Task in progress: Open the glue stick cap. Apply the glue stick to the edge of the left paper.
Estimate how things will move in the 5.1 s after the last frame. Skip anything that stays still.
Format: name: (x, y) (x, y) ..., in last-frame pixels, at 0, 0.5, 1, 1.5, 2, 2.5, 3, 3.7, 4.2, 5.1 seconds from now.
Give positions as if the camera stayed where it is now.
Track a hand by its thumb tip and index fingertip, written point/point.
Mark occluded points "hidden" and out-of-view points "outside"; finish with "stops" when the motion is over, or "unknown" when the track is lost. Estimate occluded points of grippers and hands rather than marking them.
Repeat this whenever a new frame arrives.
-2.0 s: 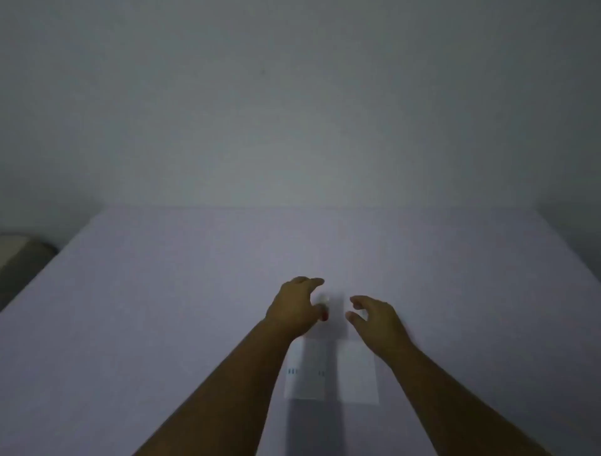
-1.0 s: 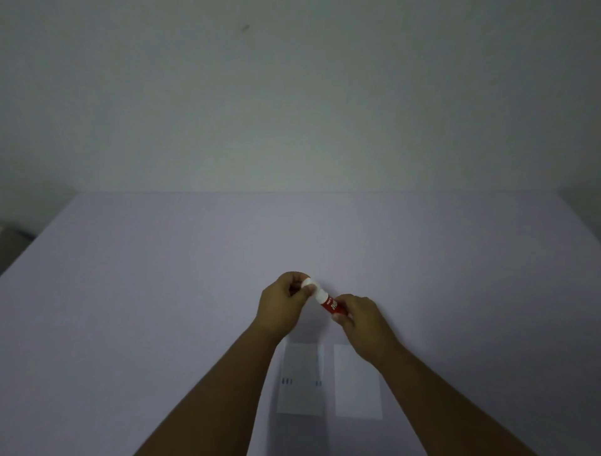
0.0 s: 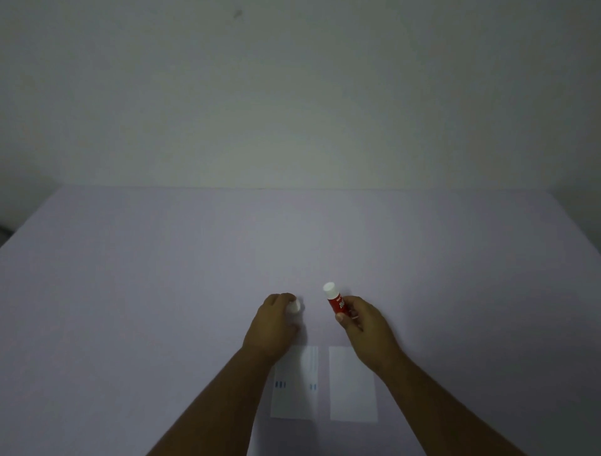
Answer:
red and white glue stick: (336, 300) (343, 302) (334, 304) (330, 307) (329, 304) (330, 312) (328, 315) (329, 315) (323, 320) (328, 328)
left hand: (296, 321)/(294, 299) (300, 317)/(298, 301) (332, 295)/(330, 286) (311, 287)/(314, 285) (313, 284)/(313, 278) (316, 287)/(317, 281) (314, 292)/(314, 286) (311, 292)/(313, 284) (307, 297)/(310, 291) (313, 307)/(316, 301)
right hand: (337, 312)/(337, 300) (344, 315)/(344, 302) (334, 314)/(328, 302) (337, 327)/(331, 324) (349, 309)/(328, 326) (345, 313)/(323, 331) (347, 308)/(322, 336) (348, 312)/(325, 343) (344, 319)/(315, 334) (340, 328)/(322, 326)

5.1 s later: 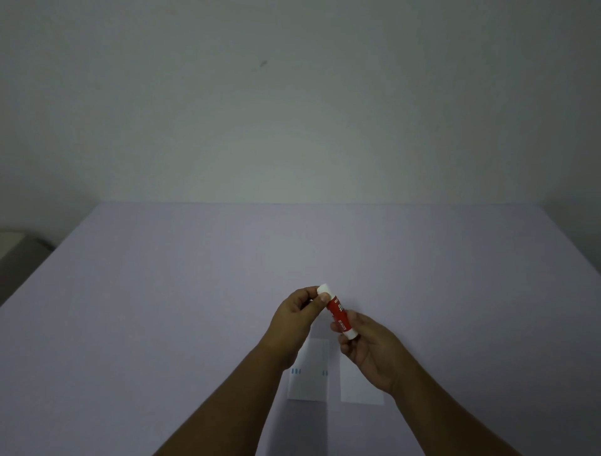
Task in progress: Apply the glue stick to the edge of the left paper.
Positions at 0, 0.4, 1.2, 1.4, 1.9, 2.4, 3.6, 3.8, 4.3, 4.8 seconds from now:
red and white glue stick: (338, 312) (356, 323) (327, 352) (318, 362) (320, 357) (330, 345) (339, 343) (342, 372) (339, 332) (355, 288)
left hand: (325, 295)/(327, 293) (304, 375)/(299, 333) (301, 388)/(297, 336) stops
right hand: (349, 313)/(333, 313) (365, 323)/(351, 324) (330, 355)/(325, 345) (321, 364)/(316, 351) (323, 356)/(318, 345) (332, 344)/(329, 334) (344, 343)/(341, 332) (346, 373)/(340, 362) (342, 334)/(339, 324) (358, 294)/(350, 287)

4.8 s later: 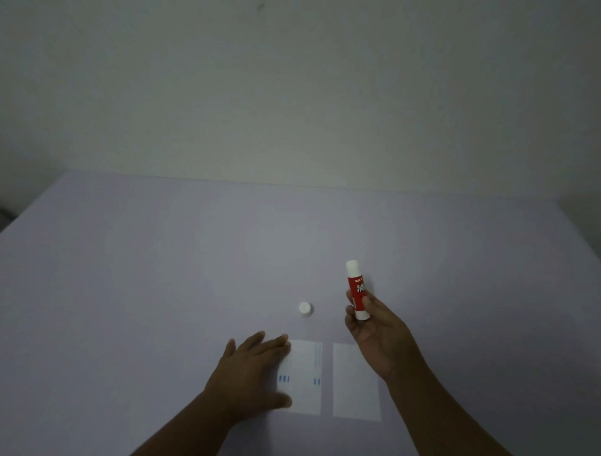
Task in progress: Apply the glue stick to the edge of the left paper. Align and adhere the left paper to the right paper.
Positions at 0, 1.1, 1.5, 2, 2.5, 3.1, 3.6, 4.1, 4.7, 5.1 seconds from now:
red and white glue stick: (358, 291) (335, 311) stops
printed paper slip with blue marks: (300, 377) (300, 377) (300, 377) (300, 377) (300, 377) (303, 380) (297, 376) (295, 373) (293, 371) (309, 366)
left hand: (287, 401)/(287, 339) (291, 401)/(288, 338) (291, 401)/(288, 338) (291, 397)/(287, 336) (287, 388)/(260, 347) (278, 404)/(274, 397) (275, 401)/(250, 370) (279, 400)/(223, 358) (279, 404)/(238, 361) (302, 403)/(306, 386)
right hand: (360, 297)/(351, 288) (331, 323)/(335, 312) (332, 322)/(336, 305) (310, 419)/(312, 419) (320, 440)/(321, 443) (325, 434)/(323, 444) (321, 397)/(329, 401) (312, 386)/(321, 387) (319, 381)/(318, 387) (322, 388)/(317, 395)

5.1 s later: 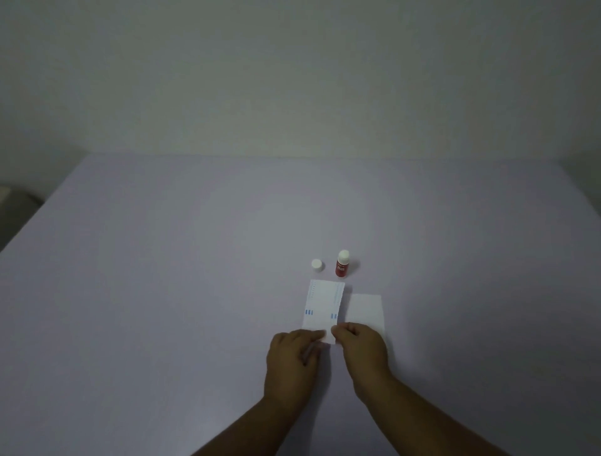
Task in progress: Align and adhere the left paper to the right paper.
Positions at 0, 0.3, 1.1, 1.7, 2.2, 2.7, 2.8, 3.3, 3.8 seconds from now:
printed paper slip with blue marks: (322, 310) (337, 306) (359, 316) (365, 318) stops
left hand: (317, 338)/(321, 326) (332, 335)/(331, 323) (342, 333)/(348, 334) (346, 332)/(351, 342) (347, 334)/(348, 349) stops
right hand: (335, 328)/(330, 333) (343, 326)/(337, 326) (384, 332)/(381, 334) (389, 331)/(389, 340) (390, 334)/(393, 343) (390, 335)/(393, 347) stops

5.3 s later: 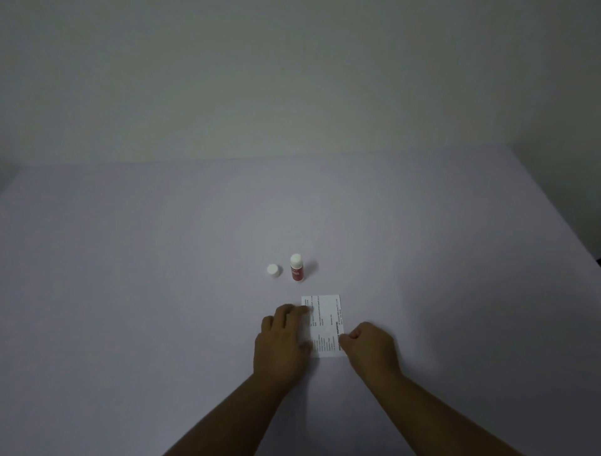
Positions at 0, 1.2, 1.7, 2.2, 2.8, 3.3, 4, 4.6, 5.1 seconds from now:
printed paper slip with blue marks: (323, 325) (323, 325) (323, 325) (323, 325) (323, 325) (323, 325) (323, 325) (303, 328) (304, 329)
left hand: (308, 339)/(305, 306) (312, 346)/(307, 299) (314, 347)/(306, 298) (314, 347)/(306, 298) (313, 347)/(306, 299) (313, 348)/(306, 300) (312, 348)/(306, 300) (295, 347)/(286, 301) (294, 344)/(289, 306)
right hand: (345, 336)/(352, 347) (318, 361)/(317, 333) (319, 372)/(316, 345) (322, 381)/(318, 353) (328, 343)/(326, 317) (325, 330)/(319, 305) (333, 363)/(329, 335) (311, 370)/(309, 341) (310, 368)/(307, 340)

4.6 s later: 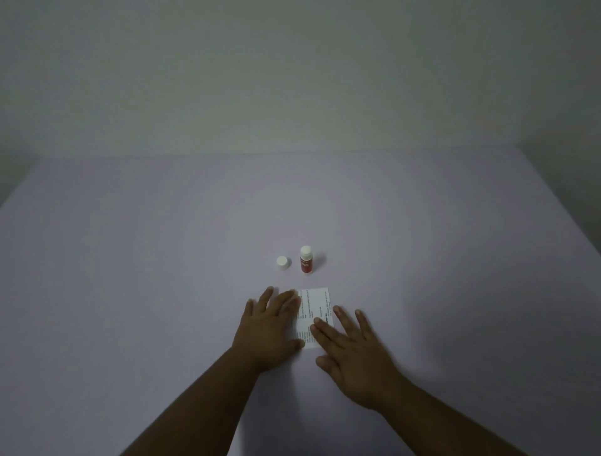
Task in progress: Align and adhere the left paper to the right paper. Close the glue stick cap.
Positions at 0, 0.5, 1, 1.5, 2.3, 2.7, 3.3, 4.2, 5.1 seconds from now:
red and white glue stick: (306, 260) (306, 260) (306, 260) (306, 260) (306, 260) (304, 255) (297, 247) (304, 252) (308, 249)
left hand: (305, 337)/(296, 292) (303, 334)/(298, 297) (302, 330)/(301, 301) (304, 313)/(294, 291) (314, 266)/(298, 241) (309, 259)/(301, 249) (293, 243)/(298, 239) (296, 240)/(298, 242) (301, 234)/(301, 239)
right hand: (320, 358)/(318, 331) (319, 356)/(316, 330) (318, 355)/(314, 324) (317, 338)/(318, 312) (313, 273)/(319, 250) (307, 268)/(309, 256) (307, 268)/(306, 264) (306, 272)/(317, 266) (323, 257)/(316, 267)

